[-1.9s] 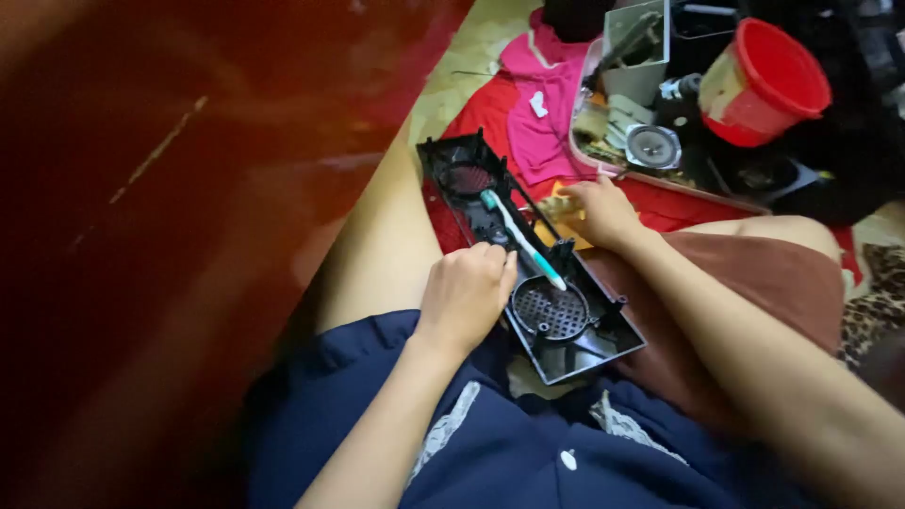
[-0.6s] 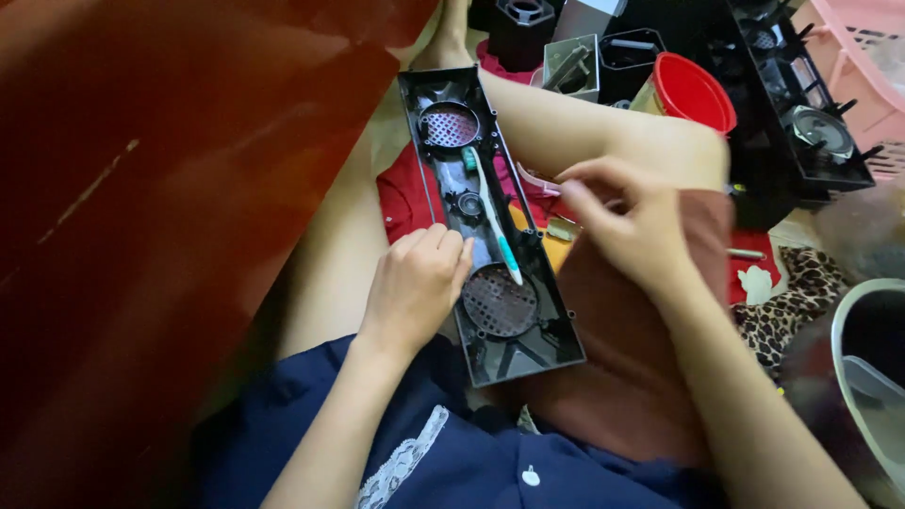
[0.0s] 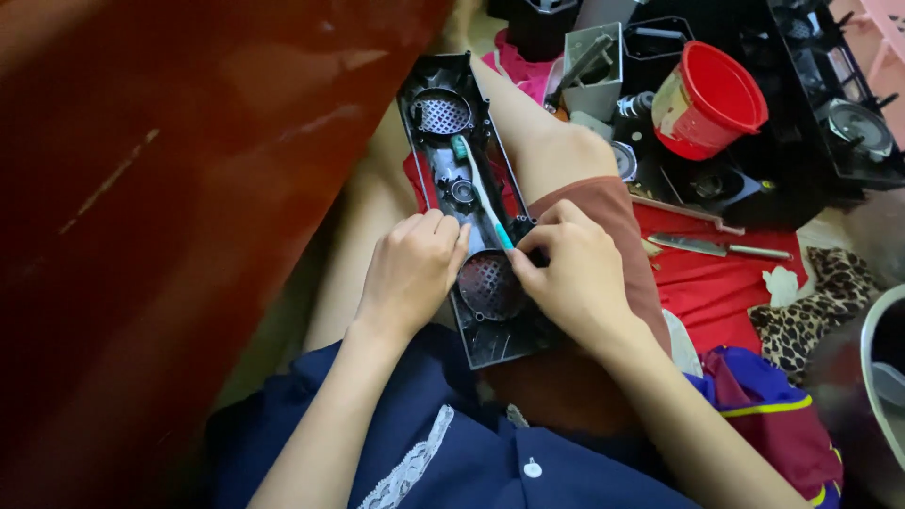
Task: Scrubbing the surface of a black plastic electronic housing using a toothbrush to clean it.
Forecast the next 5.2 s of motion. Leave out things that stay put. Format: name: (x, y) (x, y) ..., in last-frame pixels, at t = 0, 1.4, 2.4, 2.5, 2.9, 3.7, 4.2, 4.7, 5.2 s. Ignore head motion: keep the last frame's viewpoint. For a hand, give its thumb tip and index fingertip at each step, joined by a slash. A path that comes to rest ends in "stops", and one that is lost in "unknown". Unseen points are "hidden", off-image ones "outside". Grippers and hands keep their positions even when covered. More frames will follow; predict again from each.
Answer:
black plastic speaker housing: (470, 206) (467, 192) (466, 184) (465, 185) (456, 189) (450, 192) stops
white and teal toothbrush: (484, 198) (469, 204) (479, 181) (475, 186) (465, 188) (465, 191) (473, 188) (468, 195) (469, 197)
left hand: (468, 229)/(446, 249) (463, 217)/(434, 243) (456, 183)/(455, 231) (452, 190)/(447, 239) (446, 199)/(436, 248) (438, 206)/(435, 249) (436, 207)/(434, 247) (436, 210)/(437, 249) (441, 217)/(437, 255)
right hand: (514, 256)/(521, 254) (484, 240)/(477, 233) (499, 223)/(495, 198) (493, 229)/(485, 207) (490, 226)/(483, 210) (484, 232)/(477, 207) (497, 222)/(491, 201) (491, 231)/(482, 210) (493, 236)/(488, 216)

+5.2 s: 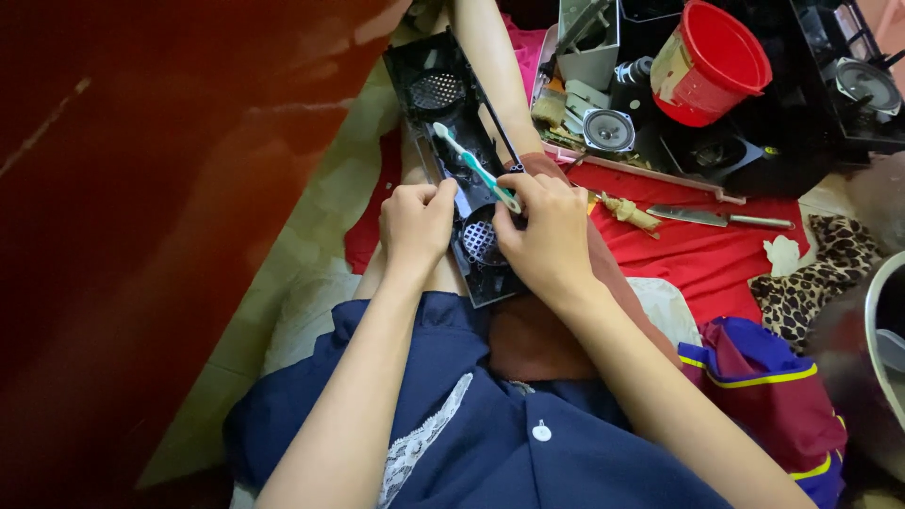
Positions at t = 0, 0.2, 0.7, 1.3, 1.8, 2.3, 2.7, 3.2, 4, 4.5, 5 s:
left hand: (448, 187)/(444, 226) (447, 189)/(444, 226) (446, 189)/(439, 227) (442, 188)/(435, 227) (442, 185)/(440, 223) (441, 186)/(433, 223) (434, 184)/(425, 226) (439, 180)/(433, 220) (439, 180)/(430, 220) (441, 182)/(432, 219) (443, 184)/(438, 223)
right hand: (500, 206)/(496, 186) (499, 210)/(493, 178) (506, 202)/(487, 176) (501, 199)/(495, 180) (486, 207)/(474, 191) (479, 209)/(466, 190) (484, 202)/(479, 182) (486, 204)/(479, 189) (499, 192)/(485, 174) (492, 195)/(481, 175) (499, 201)/(490, 179)

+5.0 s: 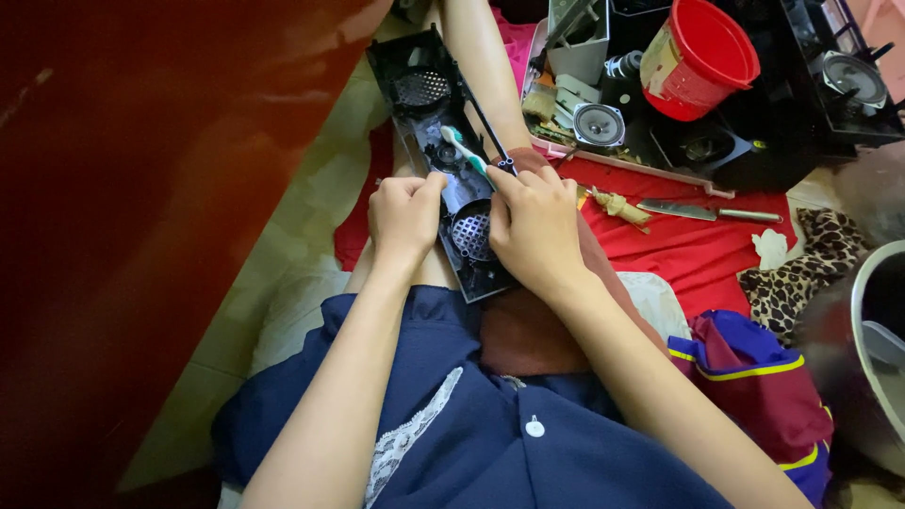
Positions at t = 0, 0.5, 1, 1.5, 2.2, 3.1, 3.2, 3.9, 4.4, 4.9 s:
black plastic speaker housing: (448, 161) (448, 161) (451, 155) (452, 153) (443, 161) (441, 160) (441, 161) (436, 158) (436, 141) (449, 145)
white and teal toothbrush: (478, 164) (478, 164) (482, 163) (483, 160) (474, 170) (473, 176) (476, 184) (467, 180) (466, 161) (505, 171)
left hand: (438, 180)/(434, 219) (438, 179)/(429, 220) (442, 175)/(434, 216) (442, 175)/(433, 215) (431, 178)/(422, 218) (432, 176)/(423, 215) (433, 176)/(422, 215) (425, 170)/(417, 212) (428, 158)/(415, 214) (436, 185)/(417, 196)
right hand: (495, 196)/(485, 174) (493, 199)/(485, 172) (496, 199)/(490, 172) (493, 198)/(489, 171) (483, 200)/(476, 183) (484, 206)/(479, 187) (485, 211)/(484, 194) (482, 209)/(477, 192) (466, 192)/(460, 181) (514, 139)/(492, 171)

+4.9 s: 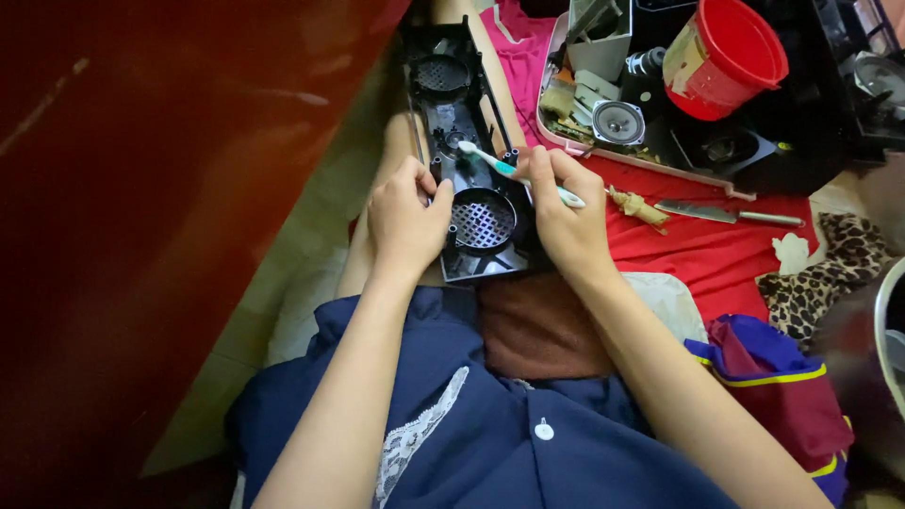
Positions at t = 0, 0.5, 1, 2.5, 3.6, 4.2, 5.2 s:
white and teal toothbrush: (519, 174) (542, 177) (546, 176) (539, 179) (530, 173) (535, 174) (548, 195)
right hand: (530, 142)/(506, 174) (573, 130)/(533, 162) (575, 130)/(540, 156) (581, 136)/(537, 166) (564, 128)/(525, 166) (570, 130)/(532, 165) (561, 147)/(533, 205)

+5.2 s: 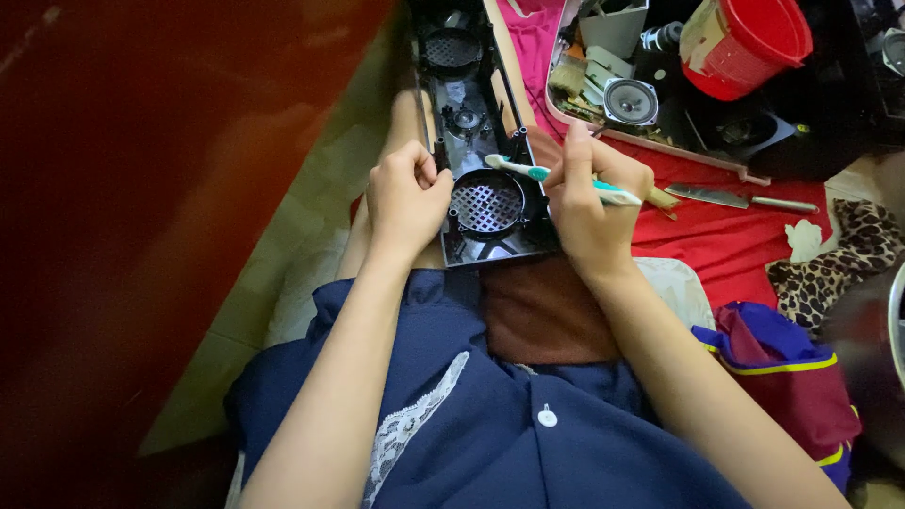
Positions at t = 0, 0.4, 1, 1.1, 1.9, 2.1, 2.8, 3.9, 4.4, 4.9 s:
white and teal toothbrush: (560, 178) (561, 177) (548, 173) (557, 178) (549, 166) (553, 175) (555, 174) (550, 152) (533, 149) (571, 154)
left hand: (443, 177)/(432, 186) (442, 177)/(431, 184) (443, 178)/(431, 185) (442, 177)/(431, 184) (443, 176)/(431, 184) (440, 176)/(431, 184) (442, 178)/(430, 185) (441, 173)/(419, 149) (448, 179)/(450, 145) (454, 180)/(452, 151)
right hand: (576, 127)/(543, 188) (587, 123)/(548, 177) (558, 127)/(530, 177) (568, 129)/(537, 182) (562, 122)/(534, 170) (562, 128)/(538, 181) (570, 126)/(543, 179) (550, 146)/(534, 149) (537, 141)/(519, 147) (588, 126)/(565, 150)

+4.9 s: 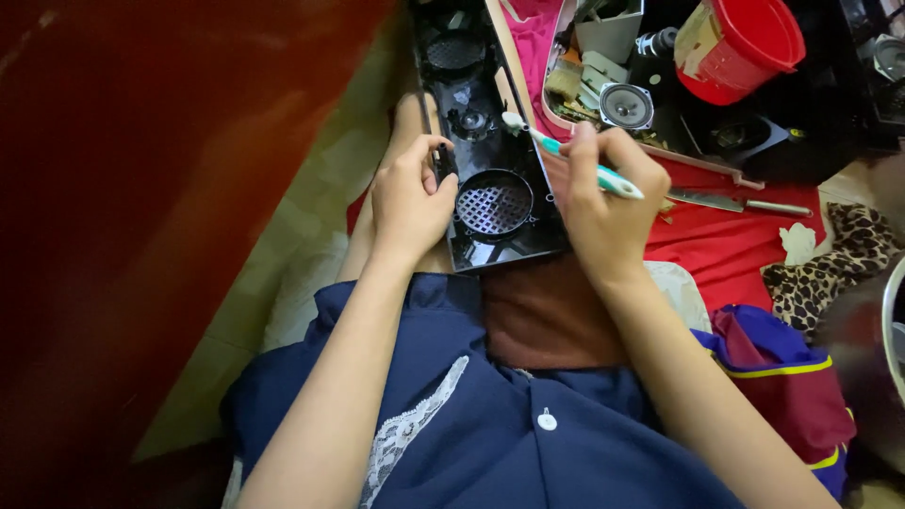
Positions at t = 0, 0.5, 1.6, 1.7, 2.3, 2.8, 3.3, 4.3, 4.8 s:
white and teal toothbrush: (570, 154) (596, 95) (540, 98) (548, 94) (614, 70) (562, 91) (581, 142) (597, 200) (581, 200)
left hand: (452, 181)/(450, 152) (445, 179)/(451, 149) (451, 183)/(455, 153) (451, 182)/(457, 153) (453, 185)/(459, 158) (467, 184)/(461, 158) (470, 190)/(464, 165) (441, 170)/(430, 149) (462, 203)/(443, 236)
right hand: (586, 126)/(564, 150) (613, 66)/(590, 95) (554, 114)/(542, 98) (556, 116)/(544, 93) (653, 90)/(648, 89) (606, 84)/(582, 99) (628, 144)/(621, 149) (613, 183)/(588, 192) (603, 188)/(580, 195)

